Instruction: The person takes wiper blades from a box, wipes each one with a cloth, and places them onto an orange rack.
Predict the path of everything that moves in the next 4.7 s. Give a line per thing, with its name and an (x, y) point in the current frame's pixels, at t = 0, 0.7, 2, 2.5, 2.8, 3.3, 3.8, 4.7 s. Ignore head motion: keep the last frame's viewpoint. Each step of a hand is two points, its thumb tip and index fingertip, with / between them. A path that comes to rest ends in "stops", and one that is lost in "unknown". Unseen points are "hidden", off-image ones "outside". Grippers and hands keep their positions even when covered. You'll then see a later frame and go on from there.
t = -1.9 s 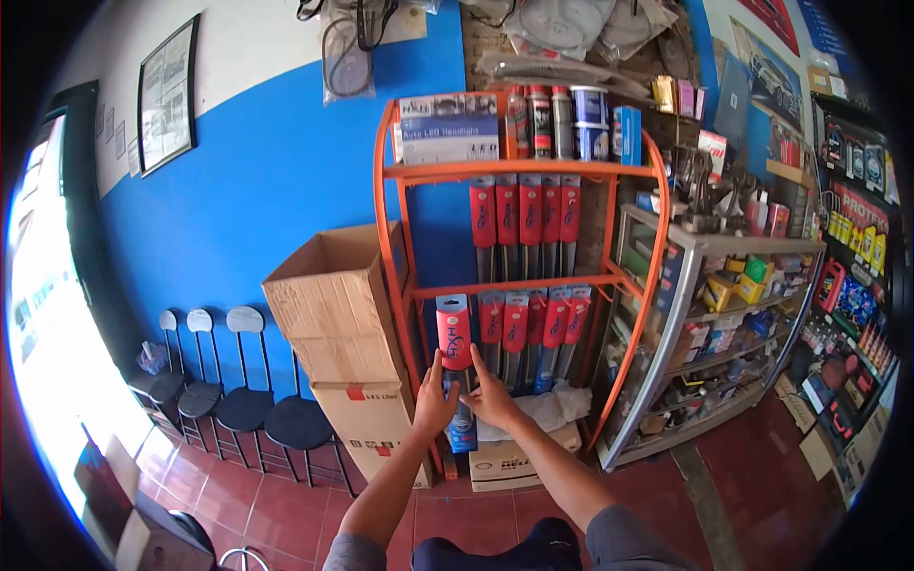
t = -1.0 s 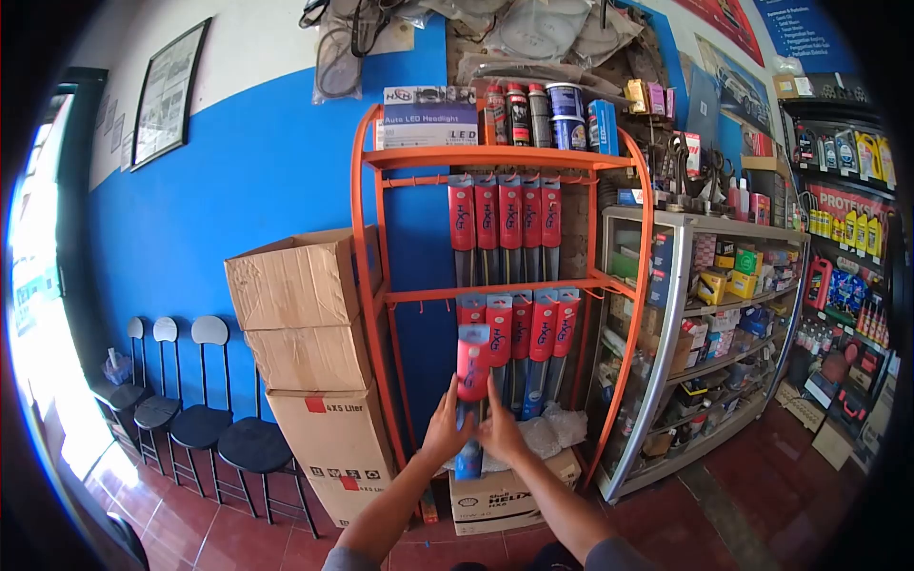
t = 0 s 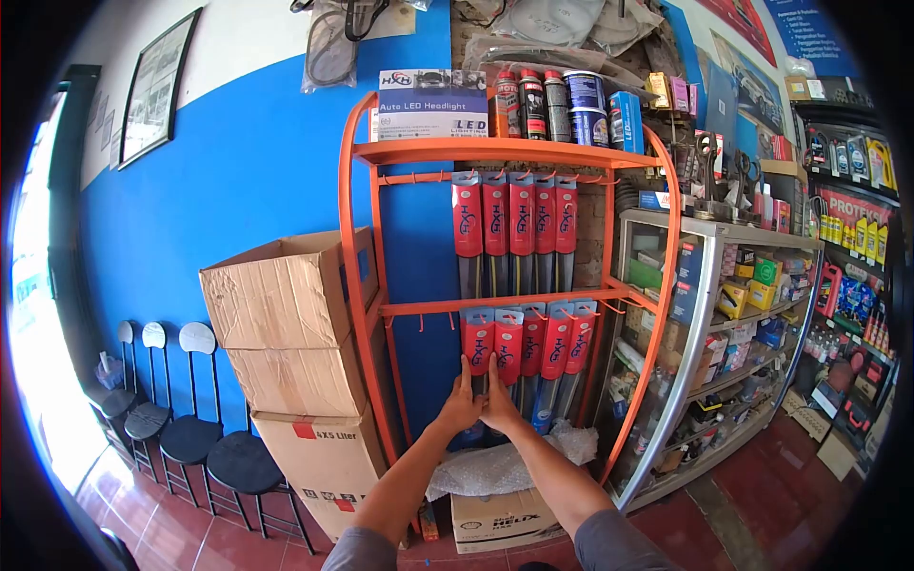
left hand: (480, 398)/(458, 357) (476, 448)/(447, 407) unknown
right hand: (474, 401)/(499, 353) (479, 452)/(524, 395) unknown

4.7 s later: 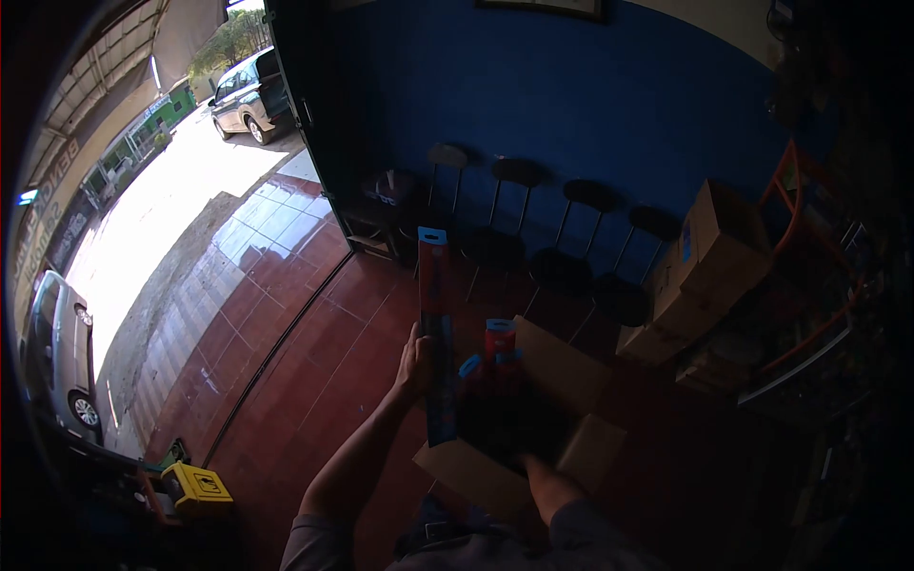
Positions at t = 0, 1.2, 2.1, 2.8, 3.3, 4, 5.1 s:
wiper blade in red and blue pack: (436, 335) (524, 427) (566, 432) (514, 414) (530, 448) (455, 374) (724, 443)
grey and navy cloth: hidden (480, 475) (577, 448) (510, 550) (563, 487) (493, 536) hidden
left hand: (423, 334)/(435, 331) (496, 428)/(513, 410) (544, 446)/(568, 423) (521, 427)/(533, 398) (514, 455)/(536, 422) (428, 369)/(436, 347) (728, 446)/(721, 433)
right hand: (502, 437)/(514, 429) (469, 459)/(476, 457) (584, 448)/(608, 420) (529, 538)/(558, 517) (578, 455)/(632, 441) (472, 519)/(484, 497) (739, 459)/(780, 429)

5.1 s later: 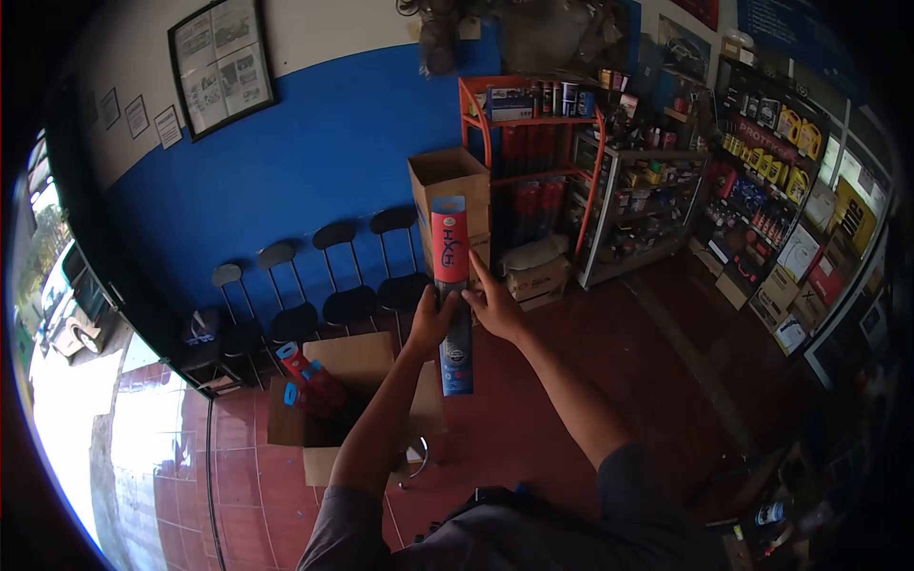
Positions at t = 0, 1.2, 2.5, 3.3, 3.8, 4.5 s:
wiper blade in red and blue pack: (453, 295) (546, 181) (529, 247) (510, 212) stops
left hand: (455, 294)/(447, 293) (549, 187)/(536, 165) (531, 253)/(522, 236) (513, 218)/(506, 202) (520, 238)/(512, 224) (534, 225)/(525, 212)
right hand: (465, 292)/(475, 248) (551, 189)/(558, 160) (532, 254)/(538, 231) (513, 221)/(520, 199) (522, 241)/(526, 218) (546, 226)/(548, 211)

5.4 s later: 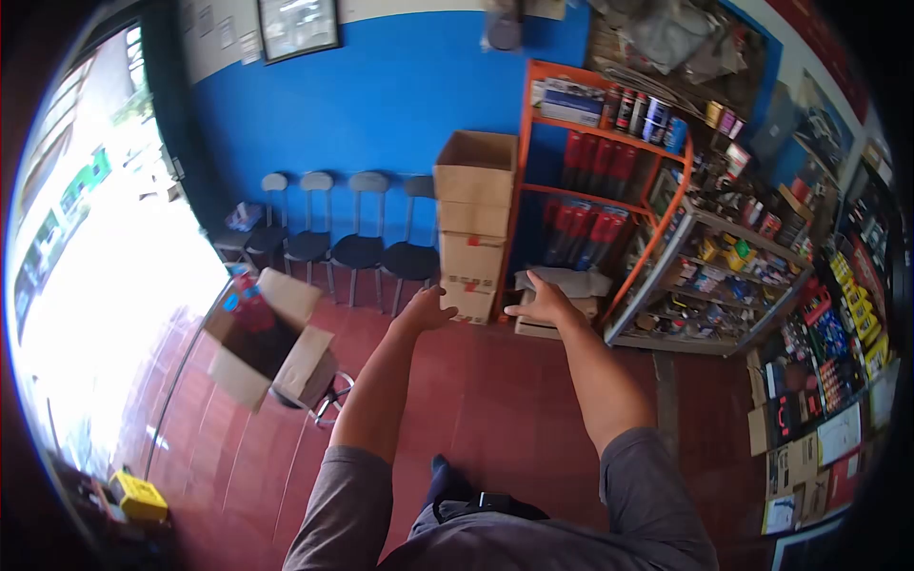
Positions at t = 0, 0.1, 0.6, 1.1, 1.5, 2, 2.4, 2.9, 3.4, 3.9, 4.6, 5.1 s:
wiper blade in red and blue pack: hidden hidden (262, 312) (262, 312) (272, 317) (219, 258) (208, 254) (207, 270) (225, 283) (201, 324) (185, 315) (182, 329)
grey and navy cloth: hidden hidden hidden hidden hidden hidden hidden hidden (157, 289) (138, 313) (146, 354) (135, 293)
left hand: (452, 308)/(442, 291) (421, 315)/(408, 302) (223, 375)/(219, 372) (176, 374)/(180, 384) (177, 332)/(179, 339) (220, 279)/(222, 271) (208, 269)/(208, 264) (201, 276)/(208, 272) (215, 300)/(224, 293) (193, 323)/(204, 314) (180, 307)/(191, 304) (176, 331)/(187, 317)
right hand: (508, 312)/(532, 270) (472, 324)/(497, 278) (268, 381)/(282, 329) (249, 338)/(265, 312) (264, 327)/(275, 316) (227, 261)/(233, 266) (288, 362)/(303, 354) (289, 353)/(303, 353) (197, 310)/(199, 289) (182, 318)/(181, 298) (190, 364)/(197, 353) (181, 285)/(180, 269)

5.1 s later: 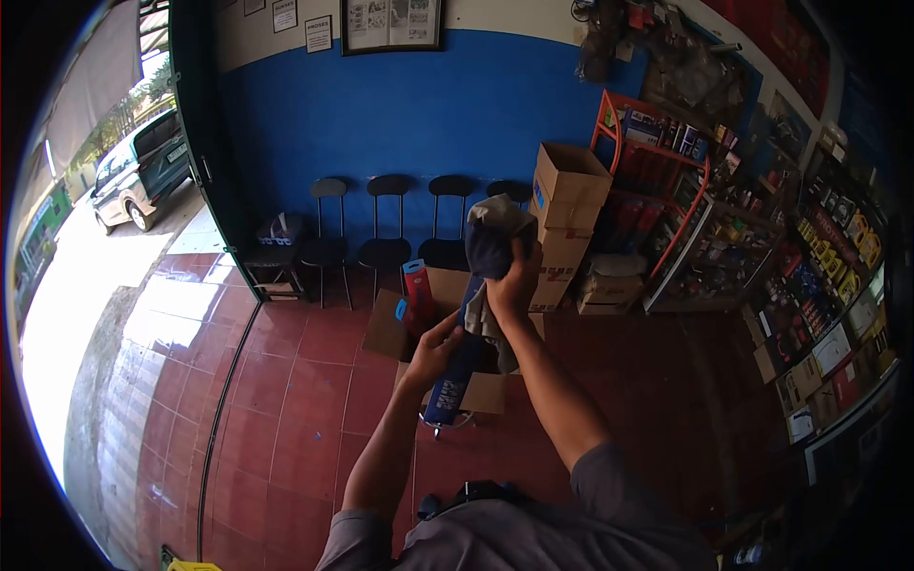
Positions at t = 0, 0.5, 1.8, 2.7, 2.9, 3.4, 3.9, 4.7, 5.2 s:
wiper blade in red and blue pack: (464, 325) (401, 258) (653, 260) (644, 217) (641, 215) (621, 242) (630, 232) (618, 224) (615, 222)
grey and navy cloth: (494, 264) (443, 379) (483, 381) stops
left hand: (461, 328)/(464, 310) (387, 263)/(388, 249) (647, 262)/(638, 249) (644, 216)/(630, 198) (642, 217)/(632, 198) (621, 243)/(617, 226) (630, 237)/(629, 220) (618, 229)/(617, 211) (607, 236)/(602, 218)
right hand: (489, 262)/(509, 239) (446, 382)/(436, 362) (658, 278)/(675, 241) (641, 231)/(649, 204) (636, 229)/(646, 204) (616, 254)/(627, 232) (623, 244)/(637, 226) (612, 234)/(626, 216) (615, 239)/(624, 219)

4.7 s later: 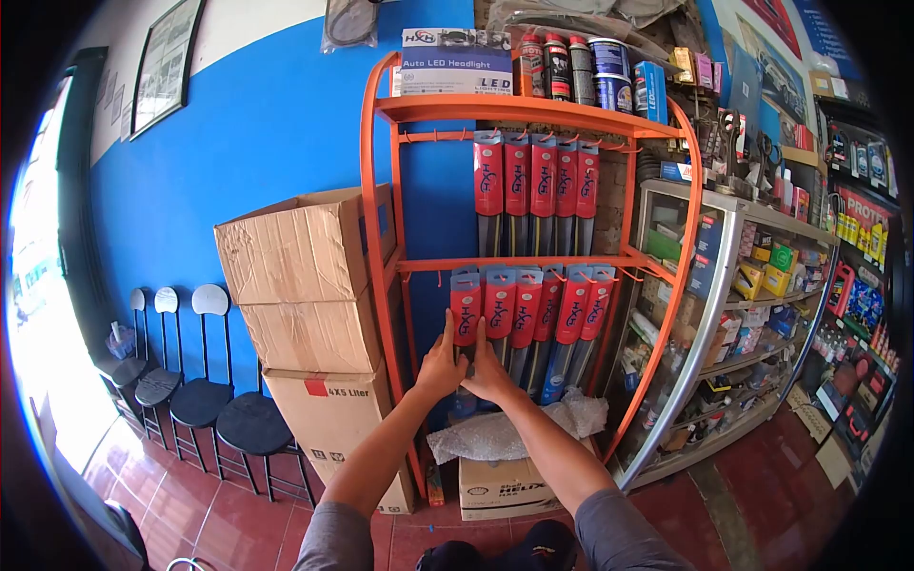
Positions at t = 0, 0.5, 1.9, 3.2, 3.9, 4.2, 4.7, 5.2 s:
left hand: (462, 359)/(445, 309) (445, 380)/(428, 336) (91, 472)/(125, 396) unknown

